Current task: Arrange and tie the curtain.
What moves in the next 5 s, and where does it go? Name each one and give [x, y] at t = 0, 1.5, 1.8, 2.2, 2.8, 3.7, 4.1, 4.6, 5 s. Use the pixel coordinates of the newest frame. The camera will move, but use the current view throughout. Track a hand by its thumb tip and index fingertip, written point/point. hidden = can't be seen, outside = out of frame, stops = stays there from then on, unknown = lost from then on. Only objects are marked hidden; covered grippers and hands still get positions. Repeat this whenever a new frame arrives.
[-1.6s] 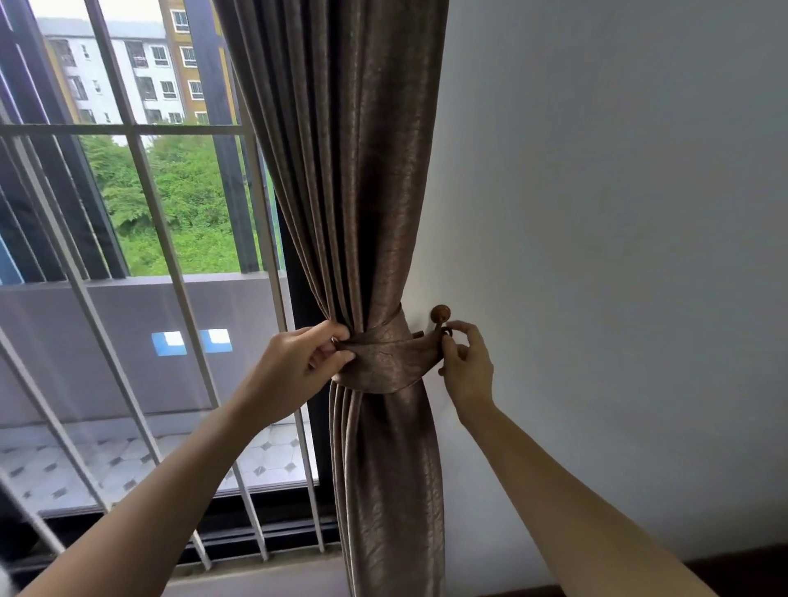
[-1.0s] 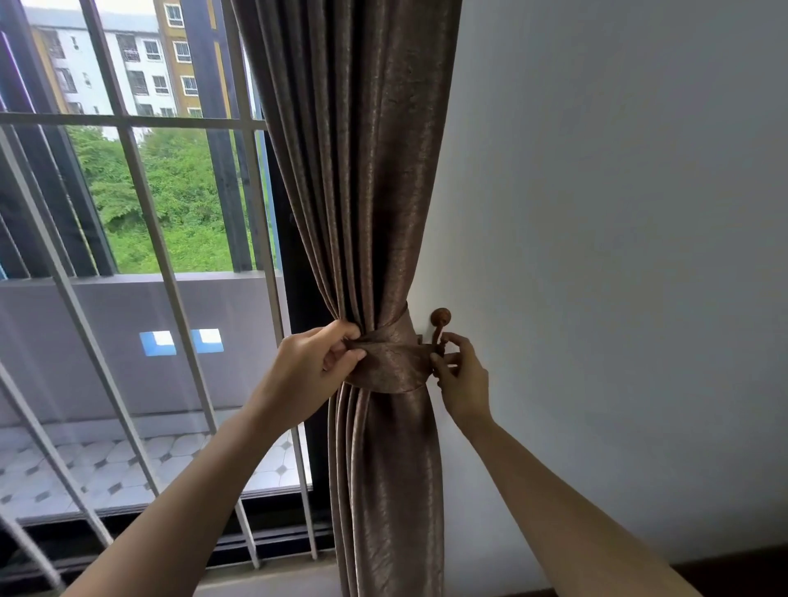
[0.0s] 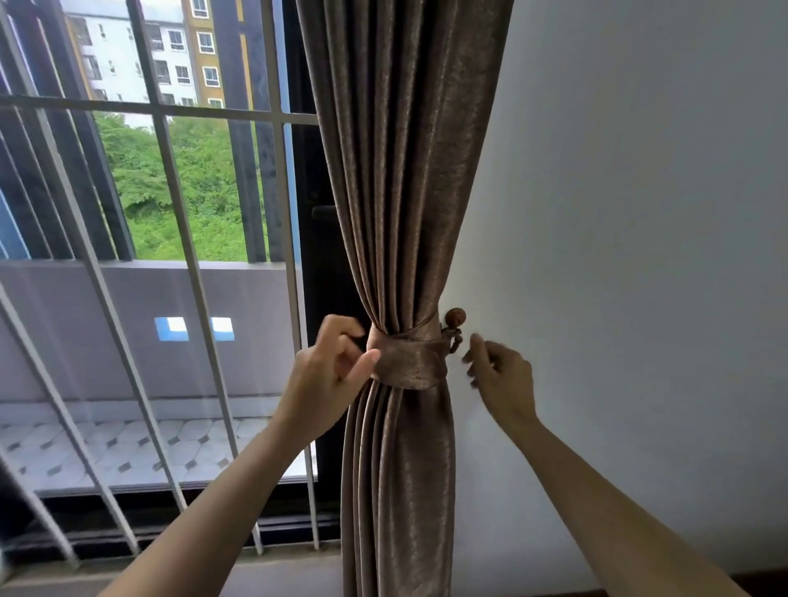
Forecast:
brown pleated curtain: [401, 277] [416, 308] [425, 312] [433, 310] [436, 312] [439, 314] [436, 317] [435, 316] [399, 322]
brown fabric tieback: [410, 359] [433, 354] stops
left hand: [370, 352]/[360, 340] [390, 418]/[394, 401] [393, 419]/[386, 424] [403, 417]/[393, 436] [401, 420]/[392, 432] [404, 433]/[395, 451] [410, 432]/[403, 429] [404, 411]/[396, 413] [240, 391]/[237, 345]
right hand: [478, 335]/[464, 364] [439, 416]/[444, 405] [414, 423]/[434, 403] [448, 420]/[440, 410] [466, 426]/[484, 440] [477, 427]/[484, 437] [464, 437]/[477, 417] [478, 409]/[487, 389] [287, 424]/[302, 366]

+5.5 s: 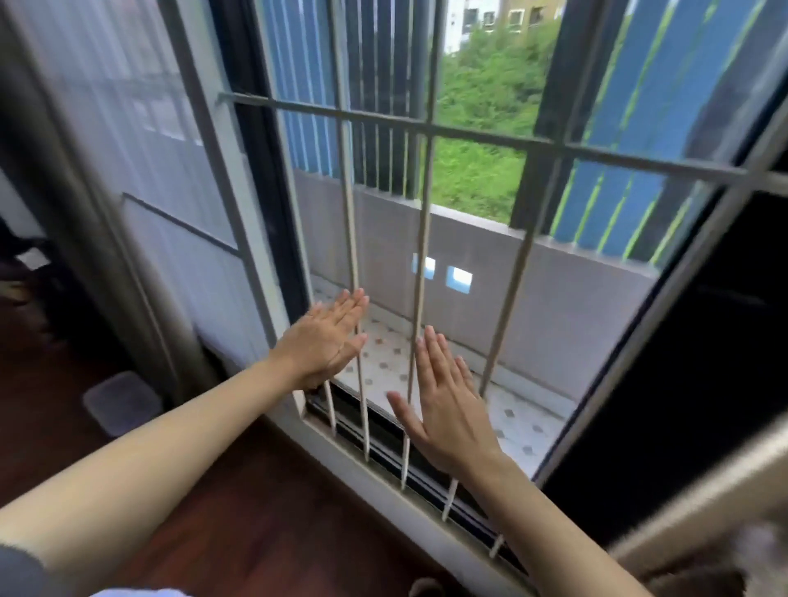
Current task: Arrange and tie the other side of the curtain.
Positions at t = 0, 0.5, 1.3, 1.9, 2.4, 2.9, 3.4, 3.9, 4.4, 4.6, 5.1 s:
brown pleated curtain: [86, 234] [86, 234] [86, 234] [86, 234] [86, 234] [31, 150] [34, 155] [38, 151] [22, 143] [19, 136] [43, 140]
left hand: [362, 331]/[359, 289] [108, 230]/[104, 203] outside outside outside [9, 143]/[1, 131] [17, 152]/[33, 144] [4, 160]/[15, 166] [1, 158]/[2, 140] outside [13, 138]/[15, 144]
right hand: [386, 385]/[416, 324] [137, 250]/[156, 205] outside outside outside/[3, 155] [17, 188]/[43, 176] outside/[23, 187] [9, 209]/[31, 194] [12, 187]/[21, 174] [24, 170]/[38, 152] [26, 209]/[42, 194]

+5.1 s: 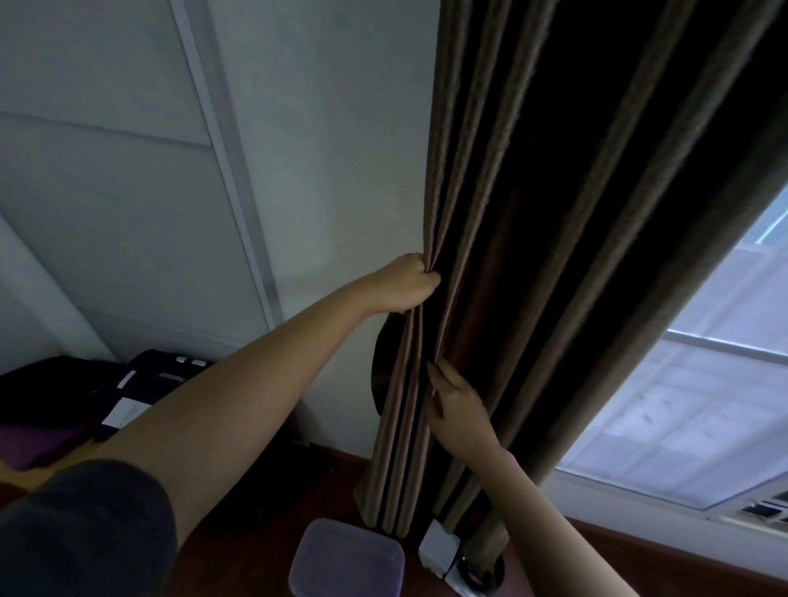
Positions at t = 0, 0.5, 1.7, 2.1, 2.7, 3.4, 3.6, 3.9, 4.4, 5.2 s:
brown pleated curtain: [523, 271] [537, 277] [537, 279] [535, 283] [535, 284] [529, 285] [532, 286] [541, 288] [533, 289] [496, 282]
left hand: [437, 275]/[441, 286] [454, 291]/[469, 286] [459, 280]/[456, 293] [470, 289]/[459, 300] [461, 290]/[451, 306] [466, 294]/[459, 312] [472, 295]/[466, 310] [487, 303]/[473, 314] [480, 292]/[470, 312] [487, 297]/[481, 311]
right hand: [430, 398]/[423, 357] [425, 401]/[417, 364] [453, 396]/[446, 345] [439, 411]/[440, 363] [533, 323]/[559, 277] [448, 412]/[448, 372] [444, 407]/[446, 373] [439, 406]/[442, 377] [528, 352]/[548, 315] [491, 382]/[473, 356]

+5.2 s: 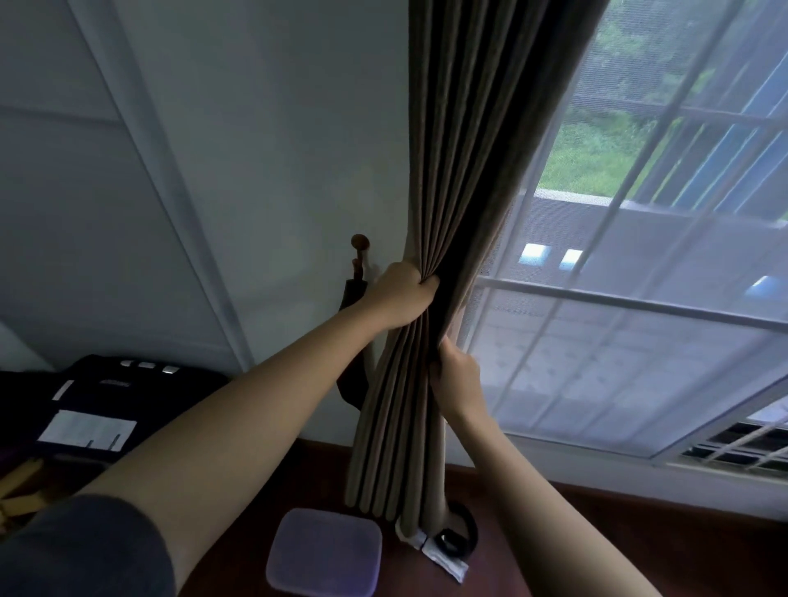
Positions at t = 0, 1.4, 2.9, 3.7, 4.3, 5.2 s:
brown pleated curtain: [446, 259] [448, 255] [464, 261] [322, 223] [269, 214] [417, 219]
brown fabric tieback: [352, 369] [352, 369] [352, 369] [352, 369] [341, 343] [475, 322]
left hand: [433, 274]/[428, 289] [429, 288]/[441, 277] [495, 306]/[483, 281] [343, 264]/[343, 230] [298, 241]/[297, 210] [435, 259]/[420, 233]
right hand: [443, 360]/[426, 335] [497, 246]/[459, 239] [446, 316]/[440, 299] [392, 308]/[376, 305] [353, 316]/[354, 313] [477, 321]/[507, 325]

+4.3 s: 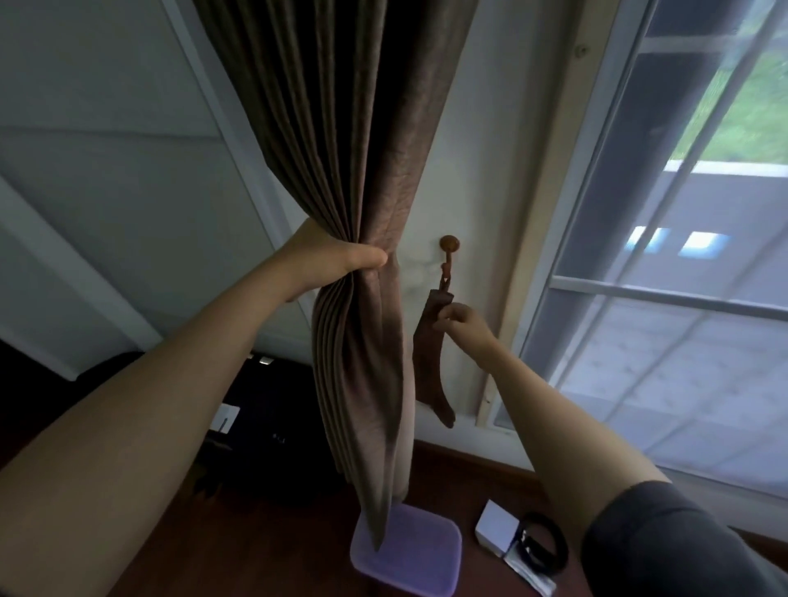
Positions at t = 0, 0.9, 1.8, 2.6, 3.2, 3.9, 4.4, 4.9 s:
brown pleated curtain: [359, 228] [524, 222] [578, 223] [556, 260] [558, 267] [560, 274] [567, 268] [561, 270]
brown fabric tieback: [428, 354] [606, 346] [549, 327] [508, 329] [508, 335] [547, 353] [558, 356] [551, 360]
left hand: [390, 256]/[388, 221] [548, 272]/[525, 237] [602, 278]/[568, 253] [499, 343]/[507, 309] [498, 313]/[507, 314] [539, 339]/[555, 325] [552, 347]/[567, 330] [550, 347]/[568, 325]
right hand: [441, 326]/[443, 323] [599, 345]/[643, 354] [527, 316]/[565, 308] [525, 318]/[559, 299] [522, 341]/[553, 301] [541, 355]/[548, 295] [578, 354]/[550, 308] [571, 353]/[544, 318]

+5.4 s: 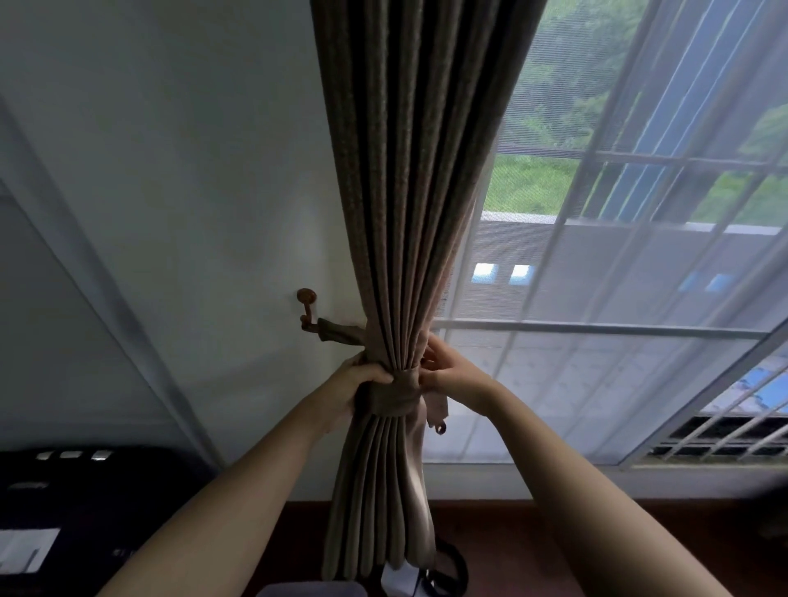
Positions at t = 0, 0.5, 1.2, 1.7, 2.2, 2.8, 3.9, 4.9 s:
brown pleated curtain: [399, 308] [385, 317] [384, 314] [390, 312] [381, 311] [387, 309] [401, 309] [390, 287]
brown fabric tieback: [394, 394] [384, 404] [383, 402] [388, 396] [380, 394] [385, 387] [413, 390] [367, 361]
left hand: [394, 381]/[408, 363] [376, 389]/[399, 379] [361, 360]/[365, 359] [364, 359]/[372, 353] [349, 348]/[356, 345] [361, 333]/[368, 327] [406, 373]/[395, 392] [327, 352]/[326, 349]
right hand: [412, 377]/[397, 343] [408, 388]/[388, 366] [410, 349]/[396, 354] [412, 342]/[414, 344] [411, 356]/[416, 354] [430, 355]/[424, 346] [400, 442]/[398, 420] [378, 334]/[402, 287]

